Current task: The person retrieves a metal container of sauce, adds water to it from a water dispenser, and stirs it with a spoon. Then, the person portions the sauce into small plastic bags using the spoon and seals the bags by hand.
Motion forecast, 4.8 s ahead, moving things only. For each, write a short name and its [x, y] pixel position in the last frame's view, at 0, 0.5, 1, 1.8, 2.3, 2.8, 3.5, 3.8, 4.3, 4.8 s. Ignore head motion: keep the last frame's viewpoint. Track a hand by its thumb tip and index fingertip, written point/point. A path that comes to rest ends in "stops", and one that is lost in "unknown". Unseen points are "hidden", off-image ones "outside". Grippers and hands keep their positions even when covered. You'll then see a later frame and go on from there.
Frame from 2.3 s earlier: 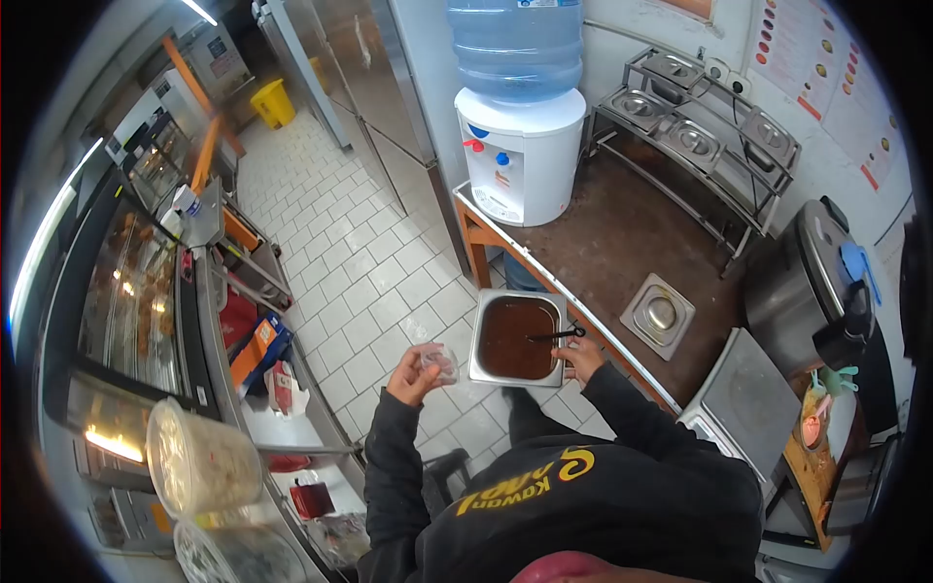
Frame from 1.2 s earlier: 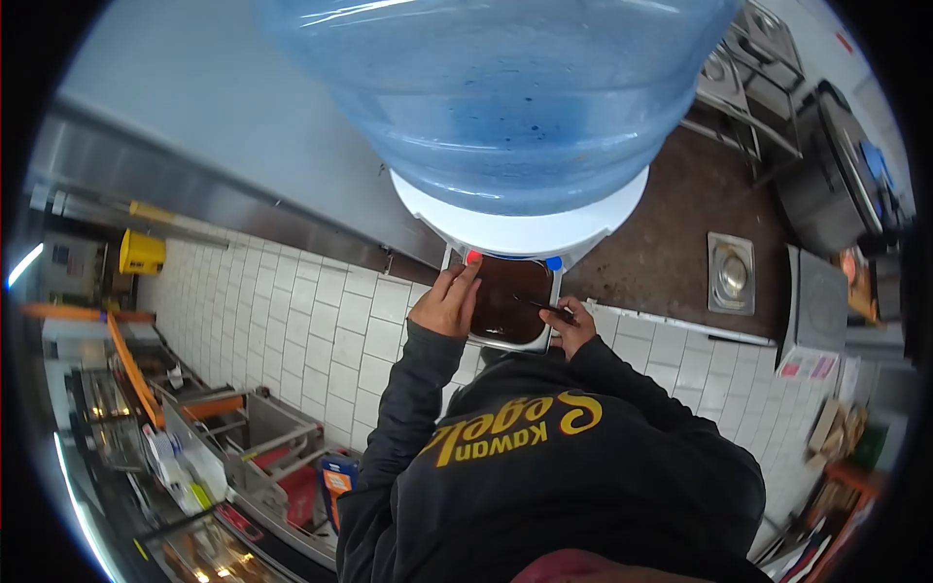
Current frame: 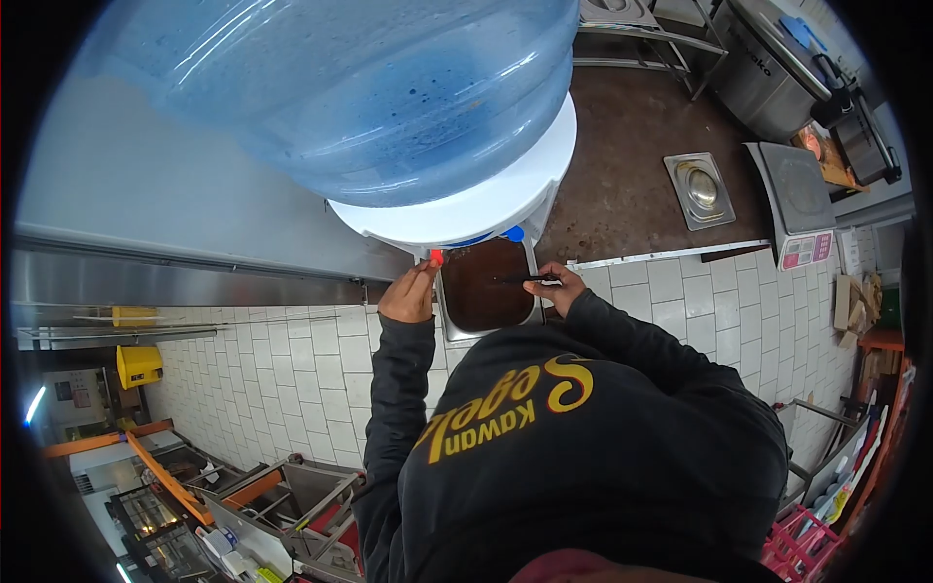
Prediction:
small clear plastic bag: hidden hidden hidden hidden hidden hidden hidden hidden [430, 303] [439, 343]
left hand: [430, 274]/[434, 264] [434, 269]/[436, 263] [440, 260]/[436, 261] [439, 262]/[438, 258] [442, 258]/[430, 258] [443, 259]/[432, 255] [446, 259]/[437, 256] [445, 264]/[438, 259] [435, 275]/[431, 270] [451, 326]/[445, 316]

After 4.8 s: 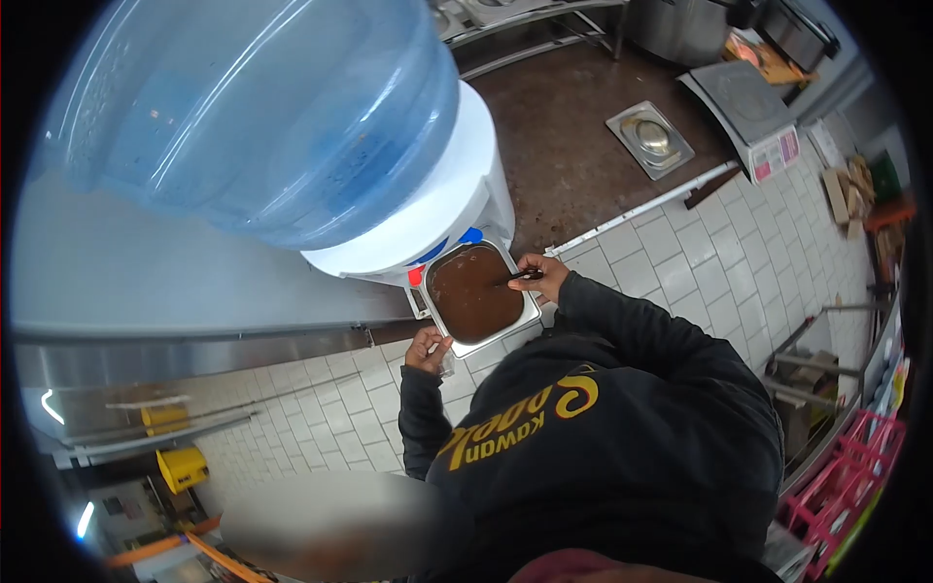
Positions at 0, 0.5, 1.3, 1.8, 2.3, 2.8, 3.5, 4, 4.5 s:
square metal sauce container: [475, 293] [572, 309] [836, 283] [879, 304] [887, 355] [887, 371] stops
black ladle spoon: [519, 274] [621, 319] [846, 310] [880, 327] [885, 369] [887, 378] [903, 352] [898, 375] [892, 369]
small clear plastic bag: [445, 360] [511, 361] [819, 261] [878, 267] [894, 321] [897, 341] [898, 329] [906, 323] [904, 334]
left hand: [451, 341]/[443, 333] [526, 349]/[523, 338] [827, 264]/[824, 256] [881, 277]/[881, 276] [894, 330]/[894, 332] [896, 350]/[894, 353] [897, 334]/[894, 338] [906, 318]/[904, 330] [904, 329]/[904, 340]
right hand: [512, 284]/[522, 276] [614, 325]/[620, 319] [846, 311]/[843, 315] [881, 325]/[878, 330] [887, 366]/[882, 371] [888, 377]/[885, 383] [902, 349]/[903, 352] [899, 375]/[899, 378] [893, 373]/[891, 371]

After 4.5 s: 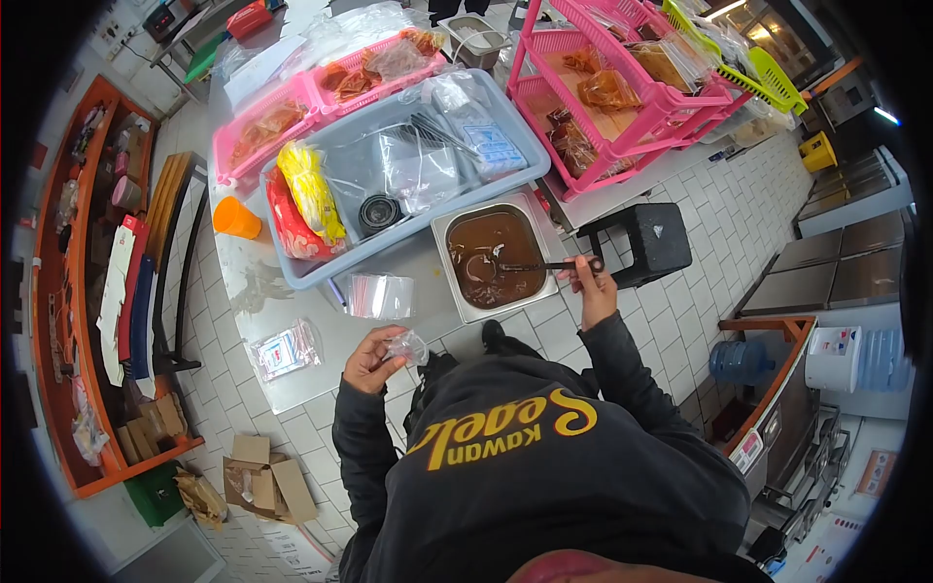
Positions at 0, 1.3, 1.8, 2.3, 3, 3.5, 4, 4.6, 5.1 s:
black ladle spoon: [536, 267] [537, 271] [494, 294] [551, 254] [495, 307] [546, 250] [551, 267] [499, 253] [547, 273]
small clear plastic bag: [407, 347] [418, 360] [401, 358] [392, 361] [392, 356] [389, 364] [389, 350] [387, 344] [383, 342]
left hand: [405, 362]/[399, 331] [419, 367]/[409, 345] [409, 363]/[398, 342] [399, 369]/[388, 345] [401, 371]/[384, 340] [393, 376]/[378, 349] [392, 364]/[379, 336] [391, 362]/[378, 332] [387, 360]/[372, 332]
right hand: [583, 260]/[570, 265] [581, 265]/[570, 269] [506, 300]/[503, 292] [559, 248]/[562, 244] [515, 309]/[510, 301] [555, 246]/[557, 242] [589, 266]/[583, 263] [511, 253]/[510, 246] [568, 262]/[560, 267]

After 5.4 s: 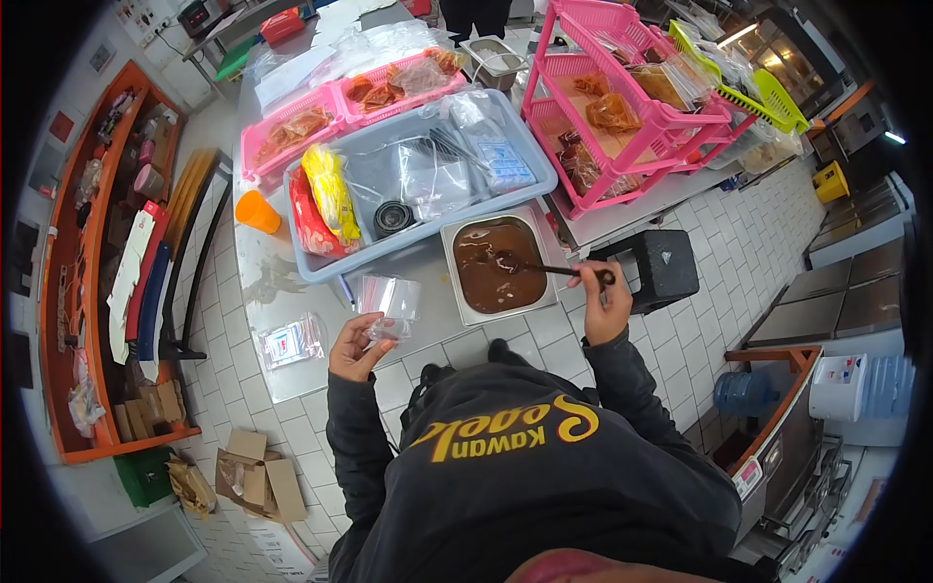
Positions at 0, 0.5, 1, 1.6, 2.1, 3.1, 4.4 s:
black ladle spoon: [551, 270] [494, 274] [549, 288] [514, 308] [543, 254] [490, 295] [491, 291]
right hand: [592, 269]/[587, 269] [512, 276]/[511, 269] [570, 279]/[563, 284] [521, 312]/[520, 301] [547, 255]/[549, 250] [503, 298]/[502, 289] [508, 297]/[505, 291]

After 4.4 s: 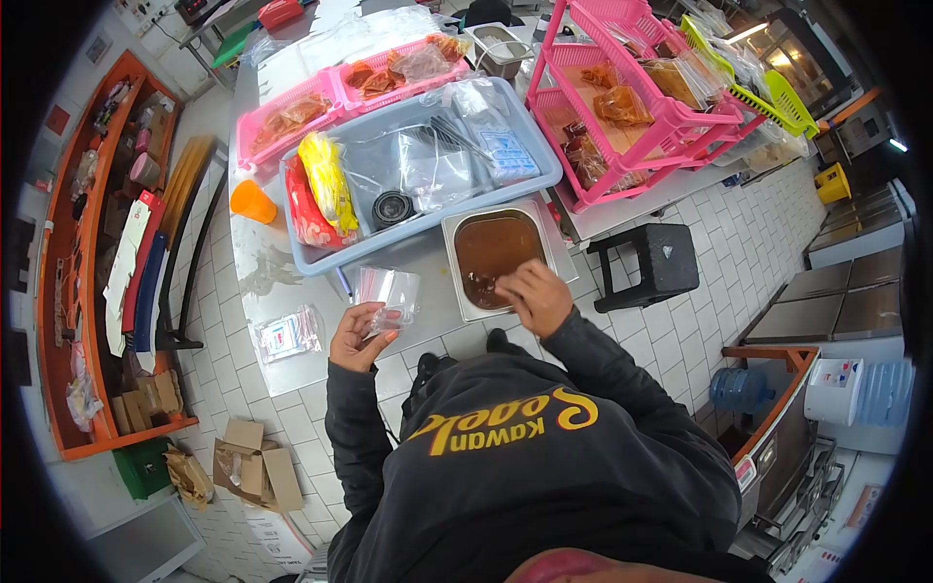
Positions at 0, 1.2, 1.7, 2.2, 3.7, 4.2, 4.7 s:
black ladle spoon: [493, 287] [513, 306] [546, 266] [458, 307] [458, 307] [509, 274] [529, 303]
small clear plastic bag: [389, 319] [401, 314] [395, 329] [380, 379] [426, 347] [391, 366] [419, 336]
left hand: [394, 337]/[379, 306] [404, 333]/[392, 302] [399, 350]/[388, 317] [386, 391]/[381, 353] [425, 365]/[427, 326] [371, 369]/[373, 336] [417, 346]/[402, 304]
right hand: [511, 295]/[508, 289] [524, 314]/[524, 307] [551, 271]/[554, 266] [429, 393]/[410, 377] [523, 344]/[531, 300] [519, 276]/[528, 270] [546, 314]/[549, 305]

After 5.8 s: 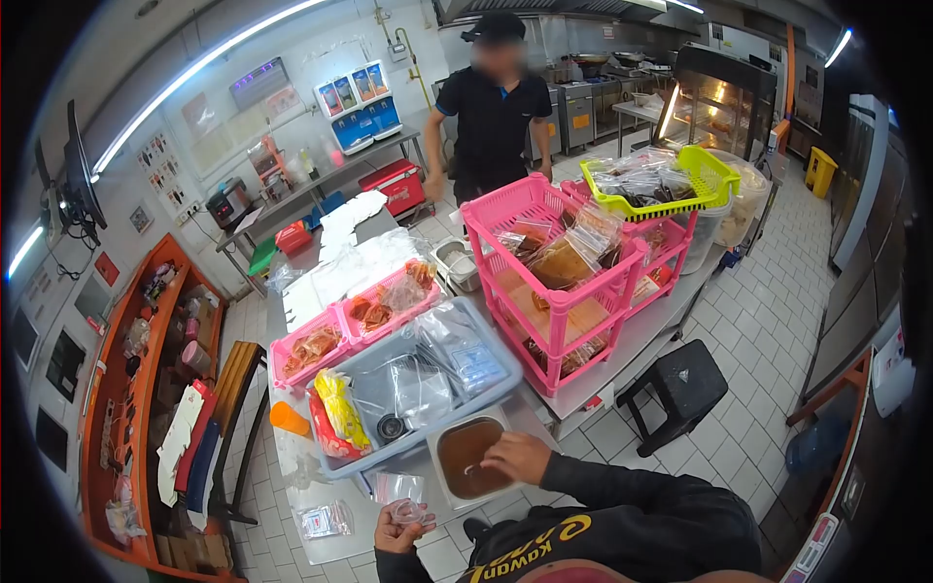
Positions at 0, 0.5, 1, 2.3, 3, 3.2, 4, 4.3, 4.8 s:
black ladle spoon: [478, 466] [510, 465] [491, 440] [504, 457] [514, 450] [515, 443] [512, 445] [477, 481] [477, 481]
small clear plastic bag: [408, 513] [410, 508] [405, 523] [453, 473] [440, 480] [438, 484] [447, 472] [436, 471] [357, 525]
left hand: [419, 525]/[403, 502] [422, 523]/[406, 498] [418, 534]/[398, 514] [465, 485]/[444, 468] [450, 489]/[432, 477] [447, 491]/[429, 479] [456, 480]/[437, 468] [446, 481]/[424, 468] [348, 537]/[345, 516]
right hand: [491, 465]/[494, 459] [510, 464]/[516, 461] [498, 440]/[498, 437] [533, 452]/[529, 451] [533, 442]/[533, 442] [543, 423]/[538, 431] [534, 434]/[528, 438] [470, 465]/[463, 458] [373, 518]/[373, 516]

